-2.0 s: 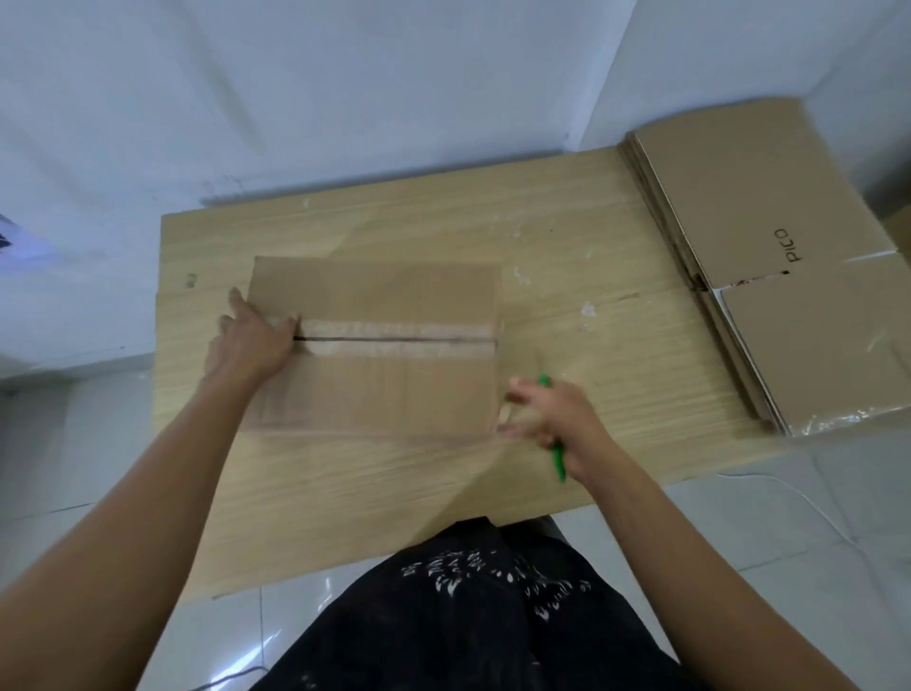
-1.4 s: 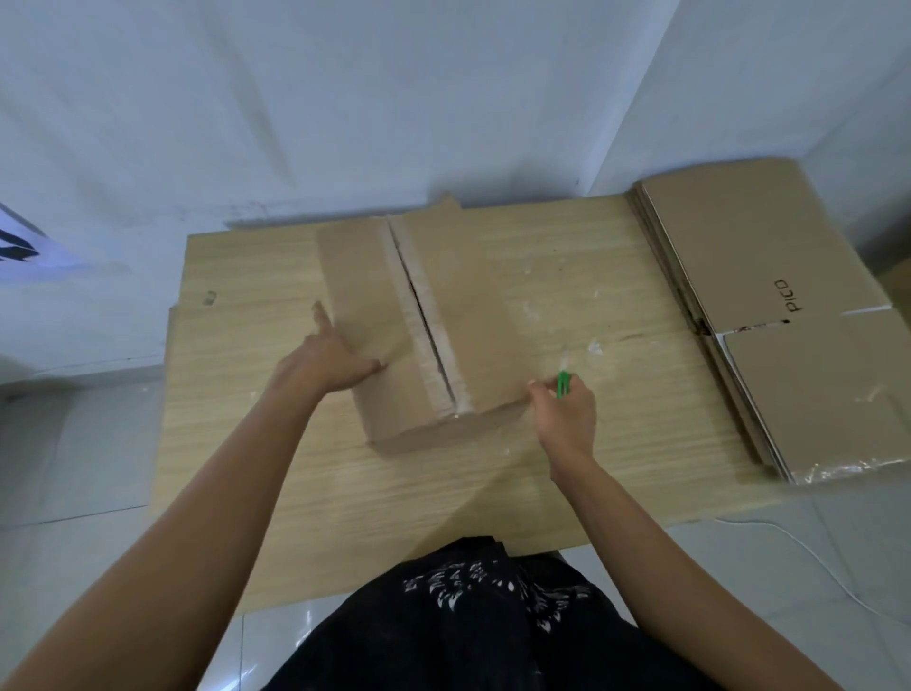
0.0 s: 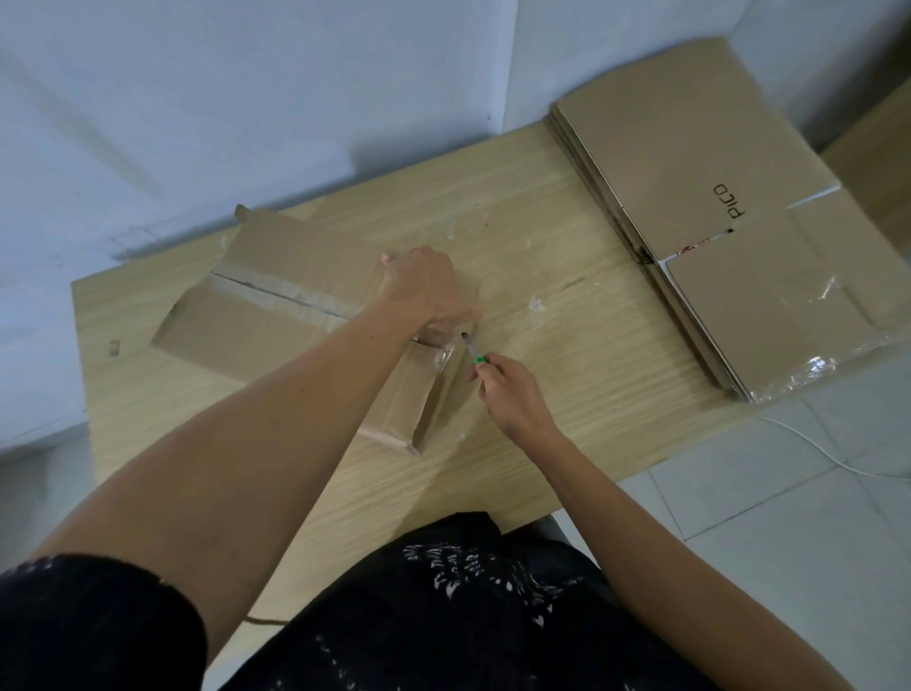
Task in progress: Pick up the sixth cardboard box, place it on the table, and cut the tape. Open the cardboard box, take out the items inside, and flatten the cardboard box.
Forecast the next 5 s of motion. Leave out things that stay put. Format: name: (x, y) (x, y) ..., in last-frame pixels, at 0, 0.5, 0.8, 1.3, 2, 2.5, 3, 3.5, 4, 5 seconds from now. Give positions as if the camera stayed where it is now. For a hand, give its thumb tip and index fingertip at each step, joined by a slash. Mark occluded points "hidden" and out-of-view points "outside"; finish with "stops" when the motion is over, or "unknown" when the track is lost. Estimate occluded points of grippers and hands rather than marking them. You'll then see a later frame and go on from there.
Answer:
brown PICO cardboard box with orange print inside: (319, 311) (315, 312) (310, 318) (318, 328) (287, 358) (310, 344) (290, 358) (293, 343) (257, 344) (227, 378)
green utility knife: (495, 388) (481, 413) (437, 473) (508, 362) (500, 355) stops
left hand: (471, 300)/(434, 279) (474, 303)/(432, 286) (472, 308)/(429, 282) (443, 388)/(370, 304) (347, 467)/(291, 388) (354, 444)/(244, 398) (190, 477)/(198, 454) (226, 478)/(222, 422) (268, 428)/(272, 401) (229, 421)/(115, 401)
right hand: (484, 366)/(467, 383) (466, 369)/(446, 391) (415, 439)/(400, 465) (483, 389)/(516, 334) (398, 405)/(395, 357) (377, 380)/(380, 320) (366, 425)/(378, 347) (381, 400)/(396, 333) (338, 404)/(393, 345) (343, 321)/(356, 299)

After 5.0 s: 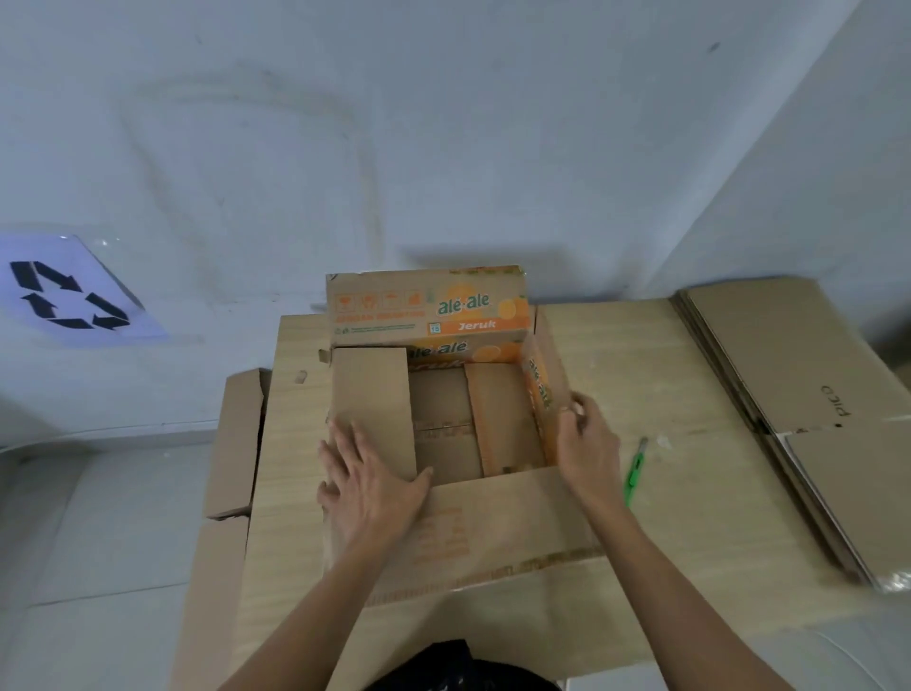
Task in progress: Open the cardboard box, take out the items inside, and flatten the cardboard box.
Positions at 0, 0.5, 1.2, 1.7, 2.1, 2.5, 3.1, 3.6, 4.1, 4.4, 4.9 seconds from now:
brown PICO cardboard box with orange print inside: (447, 427) (449, 430) (449, 426) (443, 384) (370, 338) (447, 343) (491, 359) (503, 389) (507, 380) (514, 392) (501, 389)
left hand: (428, 465)/(345, 420) (339, 439)/(325, 433) (294, 466)/(324, 478) (253, 451)/(319, 442) (248, 425)/(291, 411) (327, 378)/(361, 408) (452, 355)/(449, 368) (486, 407)/(473, 440) (485, 407)/(456, 336) (469, 340)/(451, 326) (371, 303)/(327, 269)
right hand: (566, 409)/(569, 395) (498, 488)/(504, 453) (388, 630)/(349, 507) (513, 454)/(494, 434) (519, 330)/(521, 326) (525, 362)/(514, 348) (569, 426)/(581, 436) (566, 420)/(605, 411) (486, 387)/(568, 384) (575, 458)/(607, 423) (540, 457)/(551, 424)

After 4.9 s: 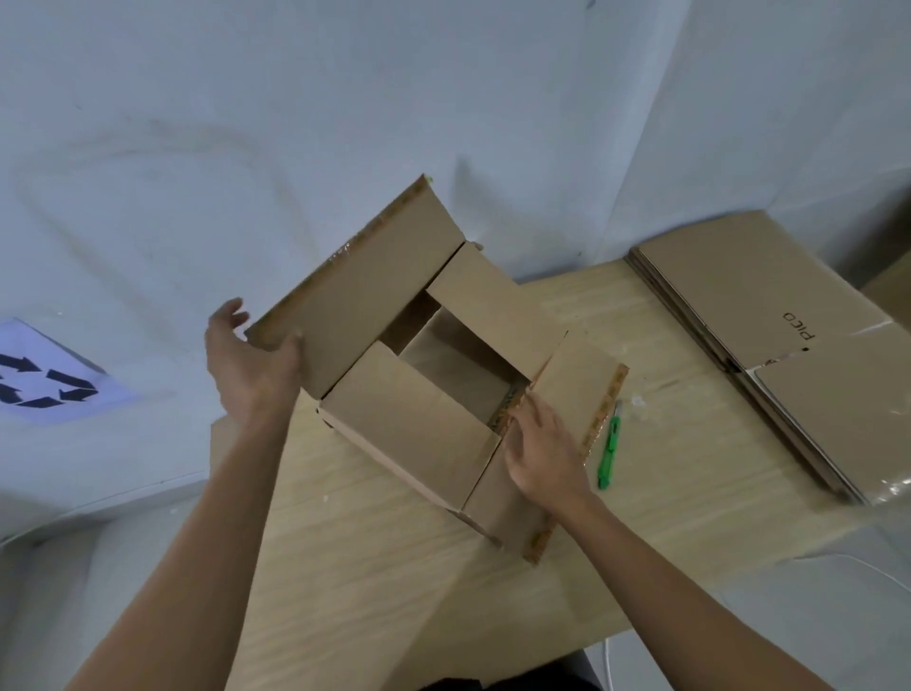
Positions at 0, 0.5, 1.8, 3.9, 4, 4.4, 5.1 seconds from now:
brown PICO cardboard box with orange print inside: (448, 382) (454, 371) (431, 371) (408, 422) (423, 449) (433, 473) (437, 470)
left hand: (295, 326)/(245, 302) (389, 375)/(332, 375) (345, 475)/(325, 456) unknown
right hand: (505, 440)/(511, 405) (509, 387)/(531, 308) (588, 335)/(545, 342) (343, 437)/(363, 382) (364, 464)/(371, 415) (478, 495)/(488, 446) (468, 484)/(470, 437)

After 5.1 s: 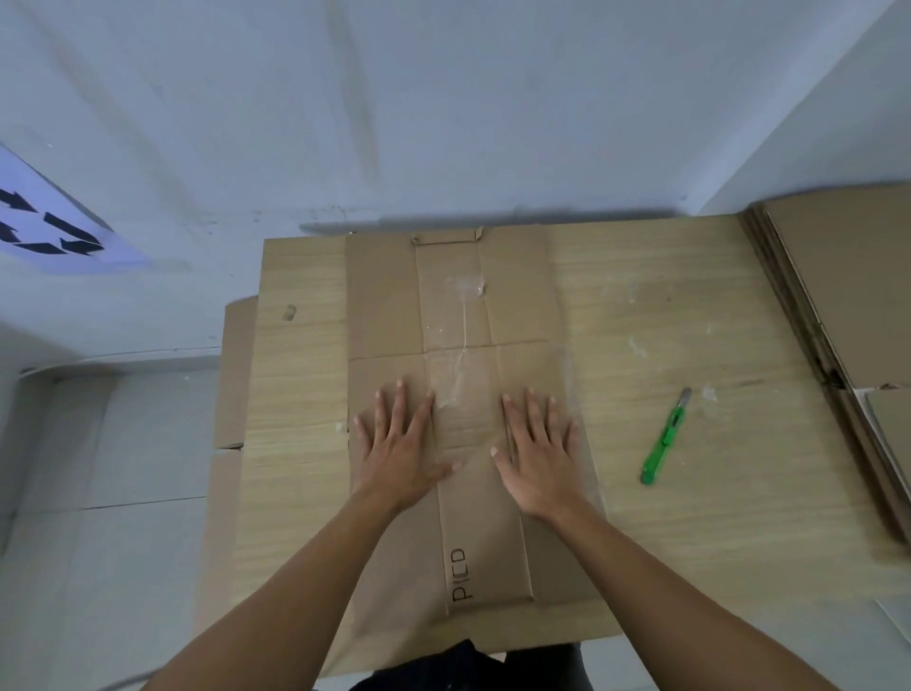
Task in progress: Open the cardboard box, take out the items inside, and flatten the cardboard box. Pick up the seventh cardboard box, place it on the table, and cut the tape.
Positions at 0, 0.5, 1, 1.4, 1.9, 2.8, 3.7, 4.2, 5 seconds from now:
brown PICO cardboard box with orange print inside: (467, 425) (467, 416) (469, 419) (507, 430) (724, 345) outside outside stops
left hand: (462, 460)/(428, 388) (445, 441)/(423, 389) (374, 437)/(329, 417) (411, 408)/(409, 409) (615, 319)/(610, 318) outside/(828, 375) (860, 421)/(800, 395) (545, 546)/(553, 526) (35, 685)/(56, 654)
right hand: (497, 446)/(510, 394) (495, 454)/(512, 402) (561, 442)/(601, 410) (621, 398)/(605, 402) outside/(894, 345) outside outside (688, 441)/(667, 411) (199, 483)/(193, 460)

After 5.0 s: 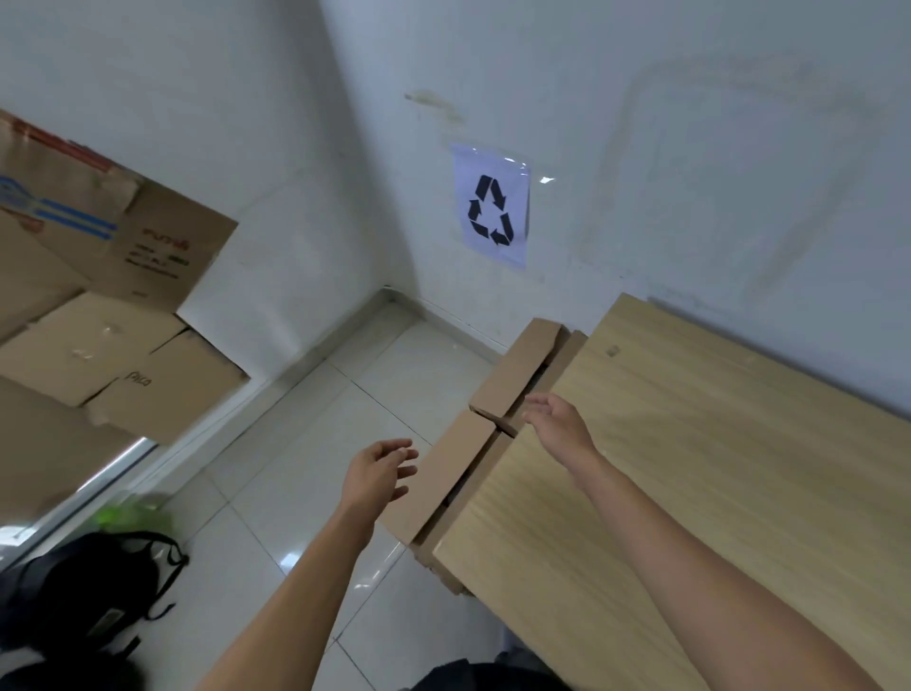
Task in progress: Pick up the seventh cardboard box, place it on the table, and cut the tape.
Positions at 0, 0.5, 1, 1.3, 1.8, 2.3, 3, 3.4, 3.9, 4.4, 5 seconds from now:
brown taped PICO cardboard box: (448, 487) (448, 487) (450, 480) (463, 496) (438, 475) (354, 414) (600, 617) (760, 586) (851, 516) (894, 482) (865, 515)
left hand: (398, 451)/(410, 445) (364, 418)/(375, 417) (404, 481)/(404, 475) (420, 502)/(411, 484) (395, 467)/(394, 461) (284, 418)/(311, 422) (500, 561)/(513, 581) (669, 542)/(665, 563) (833, 505)/(758, 495) (892, 476)/(832, 495) (862, 612)/(832, 535)
right hand: (528, 415)/(525, 399) (468, 411)/(469, 404) (450, 528)/(482, 540) (455, 542)/(486, 562) (424, 521)/(454, 542) (325, 502)/(373, 499) outside outside (752, 648)/(910, 584) (860, 636)/outside outside/(896, 646)

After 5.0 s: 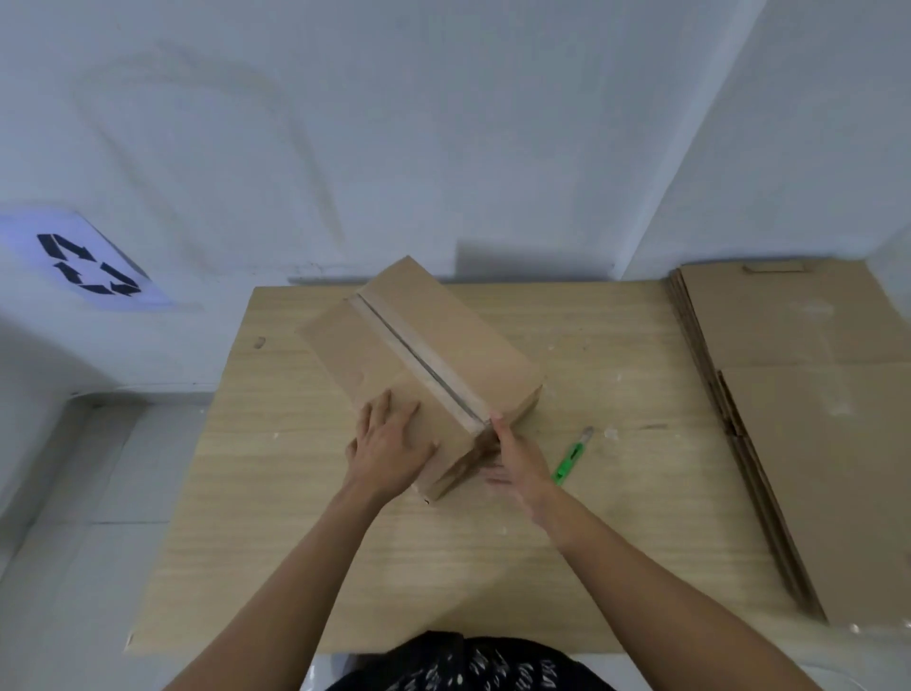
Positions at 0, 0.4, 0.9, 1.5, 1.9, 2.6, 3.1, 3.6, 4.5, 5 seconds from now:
green utility knife: (572, 457) (567, 472) (571, 357) (412, 343) (372, 357) (363, 360) (383, 374) (431, 398) (534, 443) (590, 474)
brown taped PICO cardboard box: (423, 370) (426, 371) (436, 397) (427, 421) (423, 417) (424, 418) (421, 418) (430, 413) (430, 407) (429, 405)
left hand: (436, 438)/(414, 396) (441, 440)/(412, 395) (427, 437)/(413, 415) (317, 369)/(316, 372) (316, 368)/(317, 373) (316, 367)/(317, 370) (317, 365)/(316, 370) stops
right hand: (488, 411)/(484, 441) (551, 477)/(577, 466) (570, 368)/(553, 382) (404, 341)/(412, 353) (359, 353)/(371, 355) (357, 354)/(364, 354) (382, 370)/(390, 375) (432, 391)/(437, 397) (533, 436)/(540, 446) (589, 470)/(595, 484)

